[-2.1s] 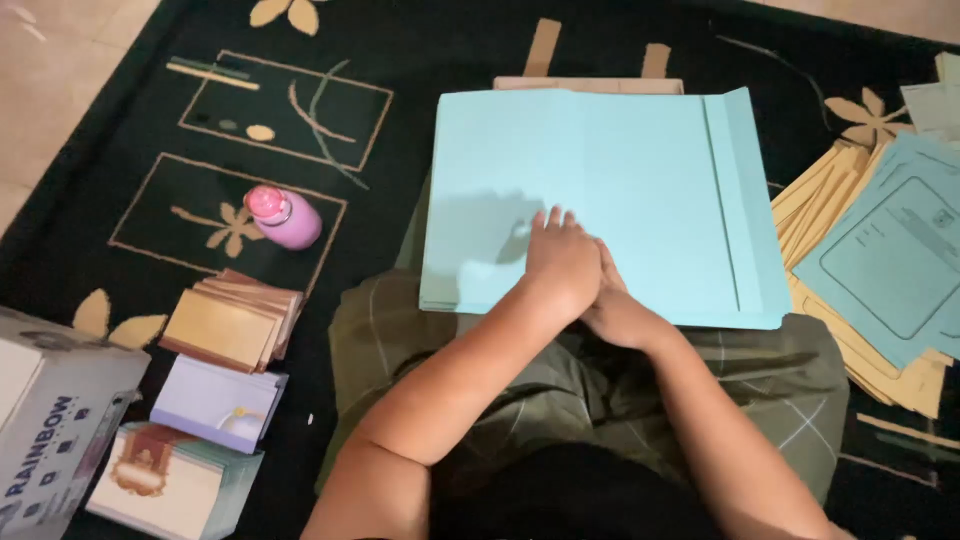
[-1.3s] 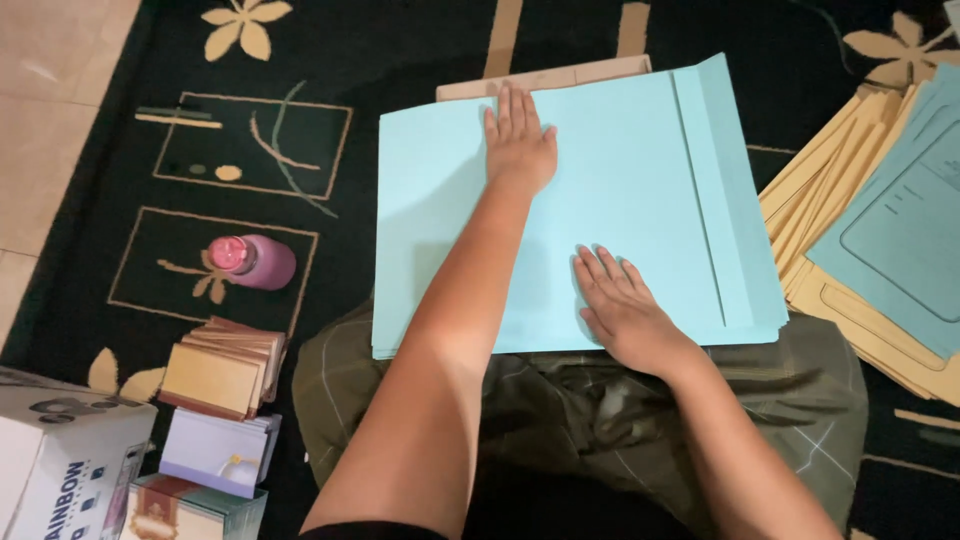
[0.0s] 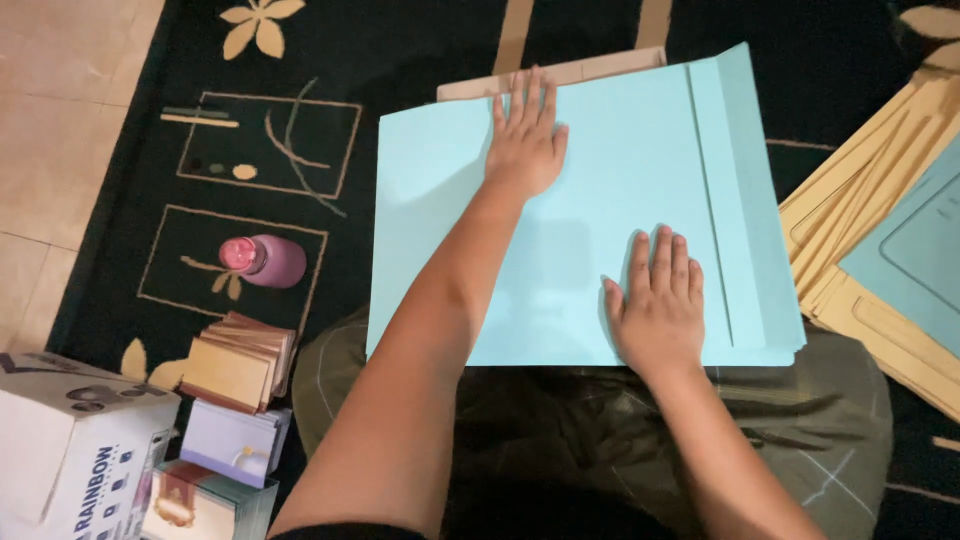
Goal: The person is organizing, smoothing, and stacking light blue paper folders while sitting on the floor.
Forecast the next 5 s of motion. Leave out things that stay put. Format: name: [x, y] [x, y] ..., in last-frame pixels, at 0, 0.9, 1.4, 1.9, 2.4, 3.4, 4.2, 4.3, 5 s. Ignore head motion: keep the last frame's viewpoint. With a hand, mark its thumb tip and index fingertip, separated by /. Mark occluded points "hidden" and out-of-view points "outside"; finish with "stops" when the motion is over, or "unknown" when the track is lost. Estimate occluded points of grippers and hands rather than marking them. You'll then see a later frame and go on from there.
light blue paper folder: [576, 219] [544, 237] [537, 228] [530, 221] [537, 217] [547, 211] [577, 223] [579, 219] [541, 232]
left hand: [562, 126]/[545, 80] [551, 281]/[549, 234] [554, 274]/[551, 224] [559, 269]/[548, 217] [556, 265]/[545, 215] [574, 285]/[563, 239] [558, 150]/[536, 109] [559, 168]/[542, 128] [633, 295]/[623, 252]
right hand: [609, 282]/[650, 235] [669, 294]/[714, 253] [643, 127]/[672, 96] [671, 204]/[703, 167] [653, 186]/[694, 143] [638, 236]/[678, 194] [657, 254]/[694, 218] [657, 254]/[697, 213] [693, 266]/[738, 233]

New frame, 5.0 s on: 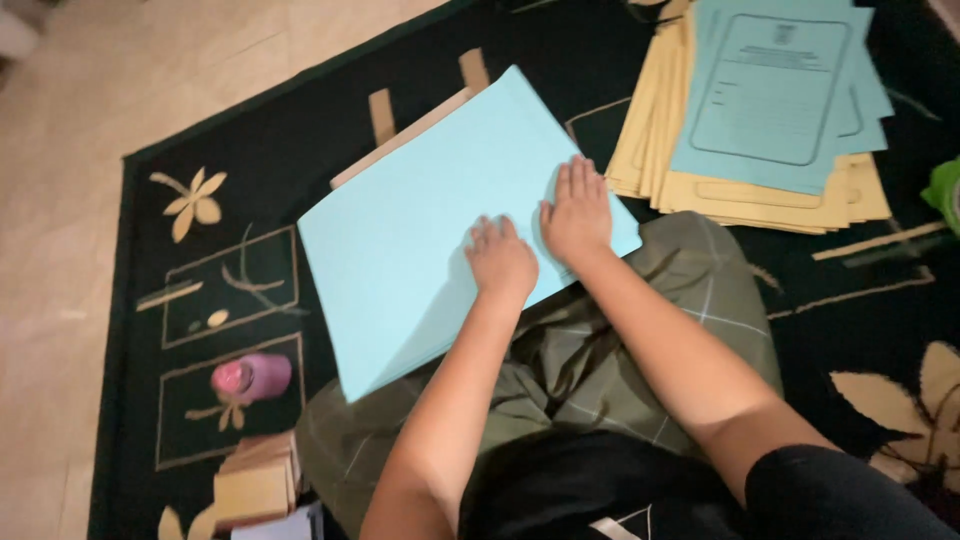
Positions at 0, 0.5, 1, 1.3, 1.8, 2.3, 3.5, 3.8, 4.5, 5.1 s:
light blue paper folder: [768, 90] [768, 90] [752, 98] [752, 96] [763, 71] [474, 180] [499, 172] stops
left hand: [523, 248]/[503, 221] [564, 200]/[544, 166] [564, 199]/[541, 167] [565, 194]/[541, 164] [566, 196]/[563, 175] [446, 234]/[439, 217] [451, 283]/[426, 239] stops
right hand: [545, 204]/[566, 168] [629, 169]/[612, 156] [652, 174]/[694, 132] [653, 166]/[688, 129] [685, 130]/[677, 90] [486, 329]/[476, 250] [564, 185]/[560, 163] [569, 188]/[567, 165] [564, 187]/[562, 166] [570, 188]/[572, 167]

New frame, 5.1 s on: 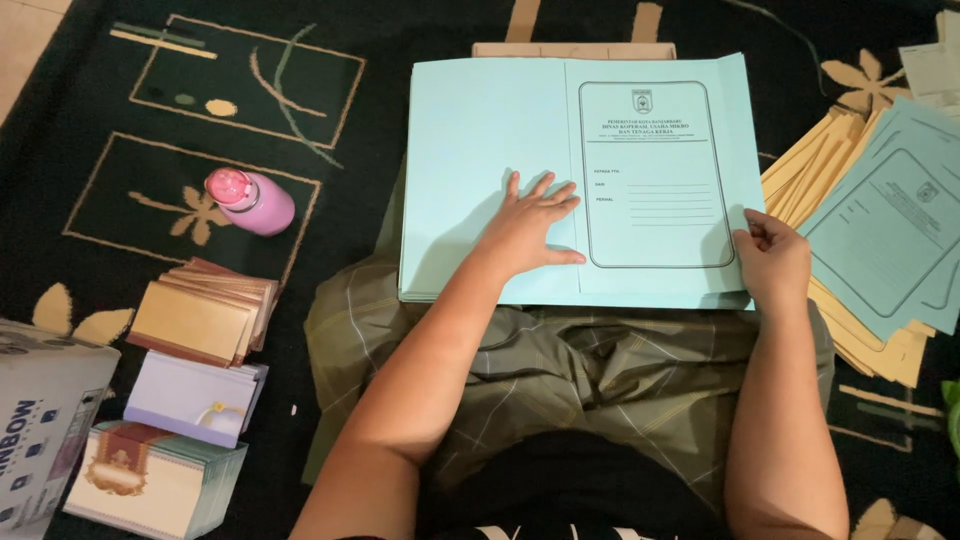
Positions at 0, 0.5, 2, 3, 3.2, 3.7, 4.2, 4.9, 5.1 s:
light blue paper folder: [654, 175] [654, 175] [586, 164] [570, 187] [564, 188] stops
left hand: [580, 264]/[575, 201] [580, 263]/[576, 201] [651, 177]/[662, 134] [581, 184]/[565, 143] stops
right hand: [739, 237]/[748, 219] [739, 237]/[746, 235] [573, 248]/[571, 213] [700, 235]/[712, 191] [708, 247]/[736, 192] [702, 238]/[736, 193] [714, 281]/[740, 241] [724, 251]/[727, 218] [670, 200]/[710, 174]

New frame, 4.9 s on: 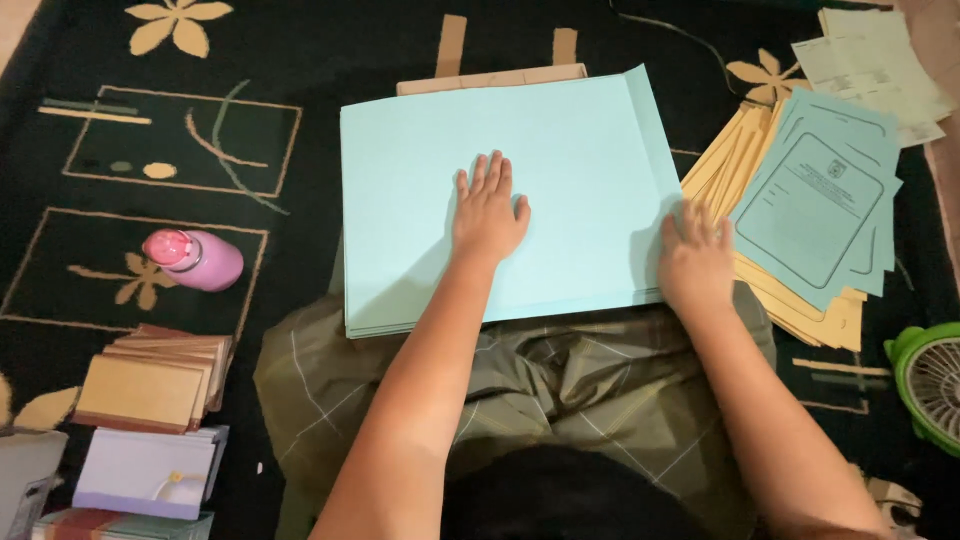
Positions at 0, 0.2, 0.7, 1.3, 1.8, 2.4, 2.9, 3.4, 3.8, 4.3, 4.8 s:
light blue paper folder: [507, 206] [509, 206] [508, 209] [502, 211] [511, 208] [515, 200] [521, 200] [530, 192] [510, 205] [524, 208] [518, 218]
left hand: [522, 200]/[504, 164] [521, 201]/[503, 164] [525, 205]/[506, 169] [522, 195]/[504, 158] [523, 200]/[505, 165] [492, 246]/[484, 210] [491, 251]/[481, 207] [479, 240]/[458, 196] [502, 255]/[503, 222] [502, 147]/[494, 119] [521, 179]/[505, 149]
right hand: [667, 248]/[665, 217] [610, 205]/[645, 177] [631, 253]/[671, 231] [584, 102]/[616, 91] [604, 189]/[644, 161] [563, 256]/[577, 214] [481, 157]/[484, 113] [502, 188]/[502, 147] [526, 281]/[536, 233] [573, 253]/[613, 219] [563, 162]/[605, 132]

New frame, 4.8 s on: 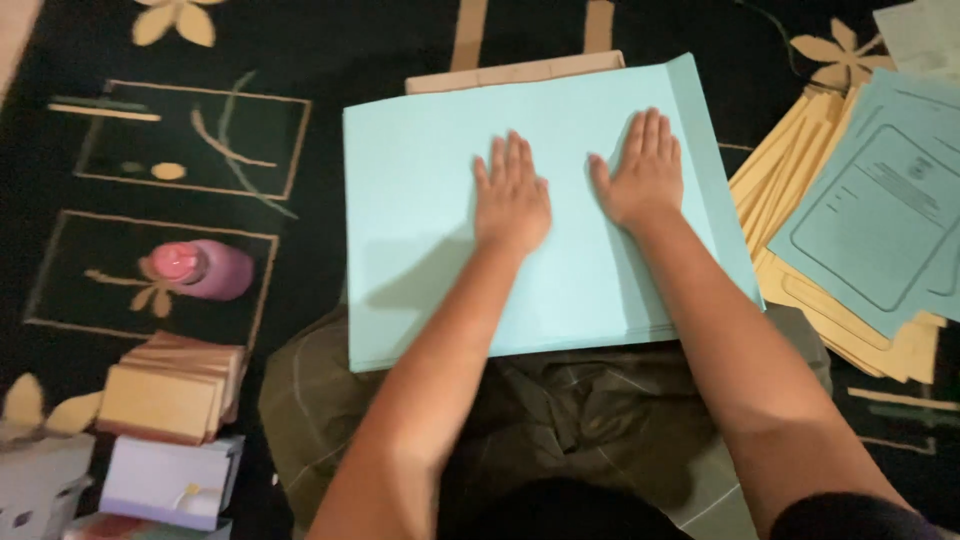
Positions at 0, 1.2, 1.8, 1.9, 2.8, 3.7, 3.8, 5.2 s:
light blue paper folder: [540, 216] [544, 202] [534, 206] [532, 208] [435, 195] stops
light blue paper folder: [873, 218] [873, 218] [873, 218] [873, 218] [873, 218] [865, 212] [864, 212] [641, 138]
left hand: [541, 180]/[524, 144] [484, 245]/[471, 203] [483, 253]/[472, 210] [487, 254]/[473, 214] [563, 263]/[565, 221] [727, 263]/[732, 228] [726, 263]/[733, 227] [511, 238]/[500, 189]
right hand: [590, 157]/[640, 118] [484, 137]/[486, 98] [514, 228]/[516, 184] [525, 255]/[529, 205] [658, 266]/[694, 226] [755, 230]/[785, 229] [757, 232]/[785, 229] [707, 246]/[718, 222]

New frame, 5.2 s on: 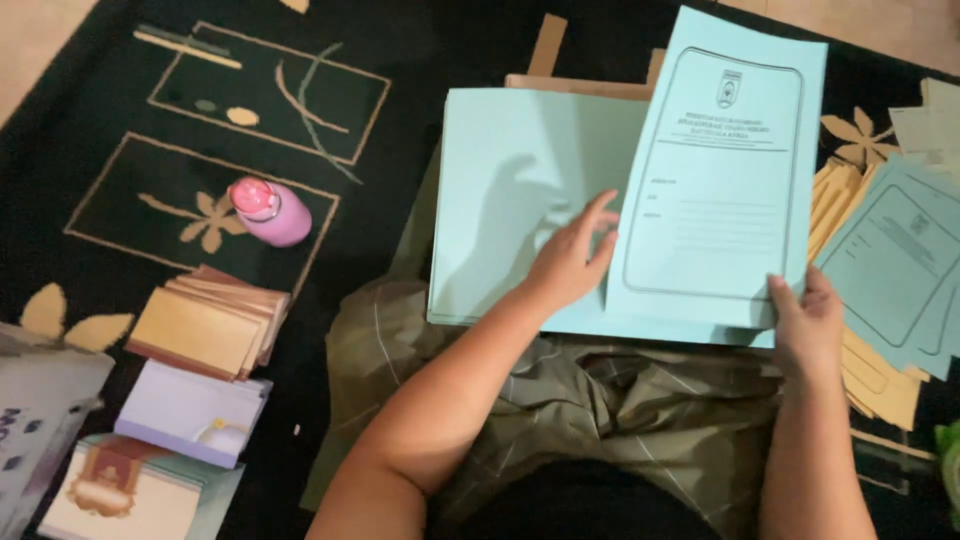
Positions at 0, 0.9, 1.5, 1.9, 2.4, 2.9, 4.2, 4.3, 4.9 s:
light blue paper folder: [717, 177] [682, 204] [682, 204] [681, 209] [673, 208] [673, 210] [695, 180] [676, 176] [609, 218]
left hand: [611, 239]/[610, 191] [608, 289]/[602, 233] [608, 287]/[602, 229] [606, 291]/[601, 231] [594, 293]/[594, 230] [598, 295]/[597, 233] [605, 291]/[601, 241] [595, 280]/[594, 237] [588, 202]/[597, 178]
right hand: [778, 281]/[787, 262] [752, 282]/[775, 262] [752, 283]/[772, 261] [753, 285]/[781, 266] [746, 290]/[773, 270] [746, 290]/[774, 272] [652, 267]/[635, 273] [631, 275]/[618, 288] [581, 282]/[591, 239]

